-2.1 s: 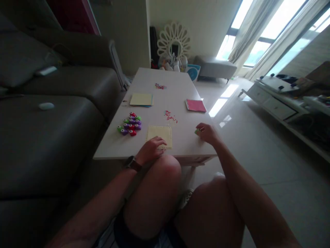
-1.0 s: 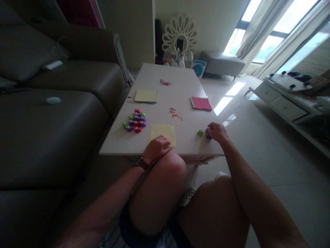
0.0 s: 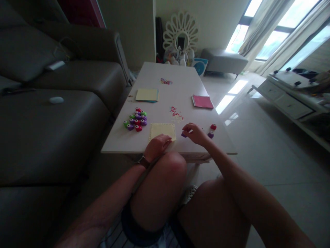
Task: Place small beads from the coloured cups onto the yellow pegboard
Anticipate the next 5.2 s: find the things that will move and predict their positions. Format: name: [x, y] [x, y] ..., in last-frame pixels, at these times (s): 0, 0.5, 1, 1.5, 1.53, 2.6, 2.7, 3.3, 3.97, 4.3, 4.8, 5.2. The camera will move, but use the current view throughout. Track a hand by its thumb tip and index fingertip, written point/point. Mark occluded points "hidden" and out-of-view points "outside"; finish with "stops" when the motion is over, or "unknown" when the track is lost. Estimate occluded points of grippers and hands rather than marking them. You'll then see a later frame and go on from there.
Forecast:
purple craft punch: [185, 134] [181, 136] [179, 136] [179, 136] [179, 136] [178, 137] [178, 137] [176, 137] [180, 136] [181, 135] [184, 134] [188, 133]
left hand: [171, 141]/[171, 143] [170, 141]/[169, 144] [170, 141]/[168, 144] [170, 141]/[169, 144] [170, 141]/[169, 144] [171, 144]/[171, 144] [171, 144]/[171, 144] [171, 144]/[172, 143] [170, 144]/[178, 135] [170, 144]/[178, 135] [170, 144]/[174, 138] [169, 144]/[173, 139]
right hand: [183, 132]/[183, 132] [180, 135]/[179, 135] [178, 135]/[178, 134] [178, 135]/[177, 135] [178, 135]/[177, 135] [178, 135]/[178, 137] [178, 135]/[177, 137] [175, 135]/[175, 137] [176, 137]/[175, 135] [175, 137]/[175, 134] [183, 136]/[182, 134] [189, 134]/[188, 133]

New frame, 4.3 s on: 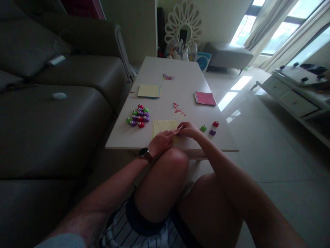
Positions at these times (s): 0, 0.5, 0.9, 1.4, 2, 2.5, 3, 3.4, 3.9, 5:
purple craft punch: [184, 131] [186, 130] [191, 130] [190, 131] [182, 130] [161, 130] [138, 130] stops
left hand: [172, 140]/[180, 132] [172, 141]/[176, 135] [172, 141]/[175, 136] [172, 141]/[175, 135] [171, 137]/[174, 130] [162, 132]/[163, 130] [139, 131]/[141, 125] [155, 137]/[157, 136] [173, 143]/[172, 141] [170, 139]/[179, 137]
right hand: [178, 133]/[177, 130] [186, 133]/[185, 130] [191, 131]/[190, 130] [189, 132]/[183, 124] [183, 133]/[180, 127] [179, 129]/[180, 123] [214, 118]/[215, 116] [218, 120]/[218, 119] [213, 123]/[213, 122] [204, 126]/[204, 126]

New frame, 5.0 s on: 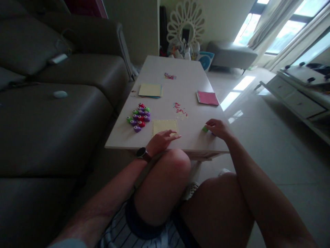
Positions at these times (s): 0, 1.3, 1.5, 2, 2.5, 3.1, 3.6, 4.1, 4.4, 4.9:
green craft punch: [205, 129] [186, 131] [183, 133] [182, 132] [183, 132] [181, 134] [180, 136] stops
left hand: [171, 139]/[180, 138] [173, 141]/[171, 142] [173, 140]/[171, 142] [173, 140]/[171, 142] [173, 141]/[171, 142] [174, 141]/[172, 142] [174, 143]/[173, 142] [175, 142]/[175, 139] [174, 142]/[180, 134] [174, 142]/[180, 134]
right hand: [206, 126]/[207, 126] [186, 134]/[186, 129] [182, 134]/[181, 130] [182, 133]/[182, 130] [182, 133]/[182, 130] [182, 136]/[181, 131] [181, 134]/[182, 135] [179, 134]/[179, 134] [179, 133]/[178, 134] [178, 134]/[179, 131]

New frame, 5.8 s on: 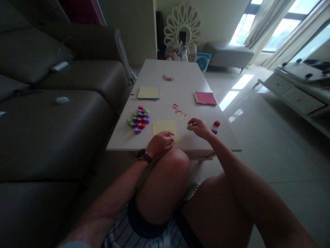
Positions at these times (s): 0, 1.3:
green craft punch: [190, 127] [173, 135]
left hand: [173, 143]/[173, 144] [173, 140]/[175, 134]
right hand: [188, 127]/[187, 126] [172, 137]/[172, 130]

